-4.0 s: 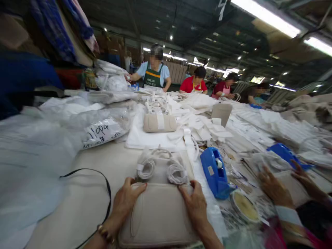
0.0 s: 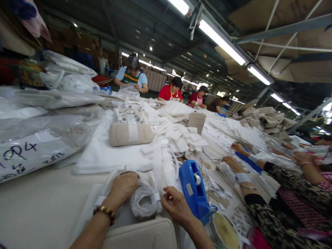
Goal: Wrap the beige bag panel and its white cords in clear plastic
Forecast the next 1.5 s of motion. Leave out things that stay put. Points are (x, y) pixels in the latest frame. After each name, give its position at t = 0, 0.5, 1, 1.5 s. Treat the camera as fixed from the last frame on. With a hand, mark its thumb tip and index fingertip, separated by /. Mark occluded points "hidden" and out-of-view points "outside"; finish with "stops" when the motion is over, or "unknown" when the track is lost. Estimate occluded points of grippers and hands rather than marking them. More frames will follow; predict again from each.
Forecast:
clear plastic strip: (158, 180) (156, 165) (154, 169) (147, 169)
right hand: (164, 198)/(165, 200) (156, 173)/(161, 170) (153, 172)/(157, 169) (153, 168)/(157, 166)

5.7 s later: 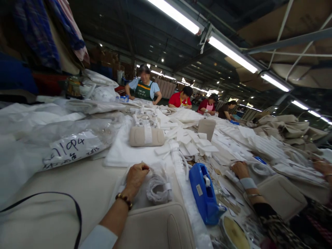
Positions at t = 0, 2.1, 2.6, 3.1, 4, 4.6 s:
clear plastic strip: (151, 170) (150, 167) (145, 163) (144, 172) (149, 182) (153, 214)
left hand: (148, 170)/(148, 170) (150, 168)/(148, 163) (141, 165)/(137, 153) (138, 161)/(139, 155) (144, 192)/(140, 175) (131, 226)/(142, 208)

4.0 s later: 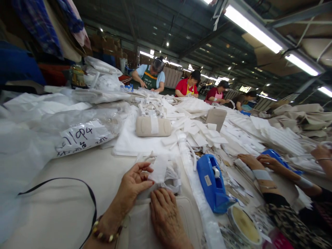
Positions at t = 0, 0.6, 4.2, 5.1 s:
clear plastic strip: (158, 172) (164, 203) outside (151, 241)
left hand: (154, 182)/(149, 165) (142, 213)/(152, 197) outside outside/(159, 238)
right hand: (156, 204)/(149, 193) (161, 209)/(157, 210) outside outside

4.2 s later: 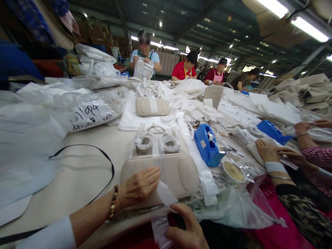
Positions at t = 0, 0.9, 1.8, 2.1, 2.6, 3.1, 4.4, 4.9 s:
clear plastic strip: (163, 187) (157, 175) (160, 173) (161, 168) (161, 167) (161, 166) (159, 188) (158, 197)
left hand: (154, 183)/(161, 181) (151, 177)/(162, 173) (162, 183)/(164, 166) (160, 181)/(164, 165) (159, 182)/(164, 164) (162, 179)/(164, 163) (162, 185)/(163, 169) (161, 199)/(163, 170)
right hand: (169, 233)/(164, 236) (166, 204)/(156, 207) (170, 144)/(164, 138) (169, 147)/(162, 135) (168, 146)/(163, 137) (164, 138)/(163, 135) (175, 229)/(164, 226) (157, 243)/(159, 248)

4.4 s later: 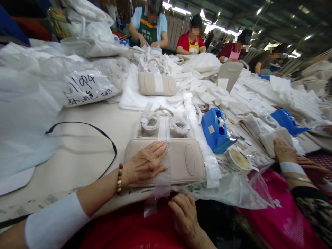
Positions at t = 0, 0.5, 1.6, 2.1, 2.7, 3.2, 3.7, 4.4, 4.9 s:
clear plastic strip: (163, 169) (162, 178) (163, 183) (161, 183) (164, 162) (163, 159) (165, 158) (166, 153) (165, 147)
left hand: (166, 167)/(168, 151) (164, 179)/(167, 153) (162, 185)/(168, 158) (165, 186)/(167, 160) (162, 174)/(164, 167) (157, 175)/(164, 173) (160, 167)/(161, 174) (164, 160)/(168, 149) unknown
right hand: (177, 206)/(166, 203) (160, 217)/(161, 220) (170, 228)/(160, 225) (165, 236)/(160, 236) (167, 145)/(166, 151) (166, 140)/(165, 148) (165, 142)/(167, 145) (240, 127)/(239, 132) (238, 128)/(236, 133)

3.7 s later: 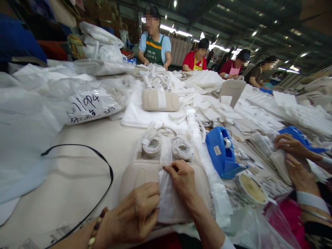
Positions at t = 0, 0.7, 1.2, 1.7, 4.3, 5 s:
clear plastic strip: (166, 188) (168, 182) (167, 174) (167, 168) hidden hidden
left hand: (160, 203)/(161, 213) (166, 192)/(171, 178) unknown
right hand: (166, 166)/(169, 170) (252, 154)/(250, 159) (250, 155)/(248, 160) (249, 180)/(250, 189) unknown

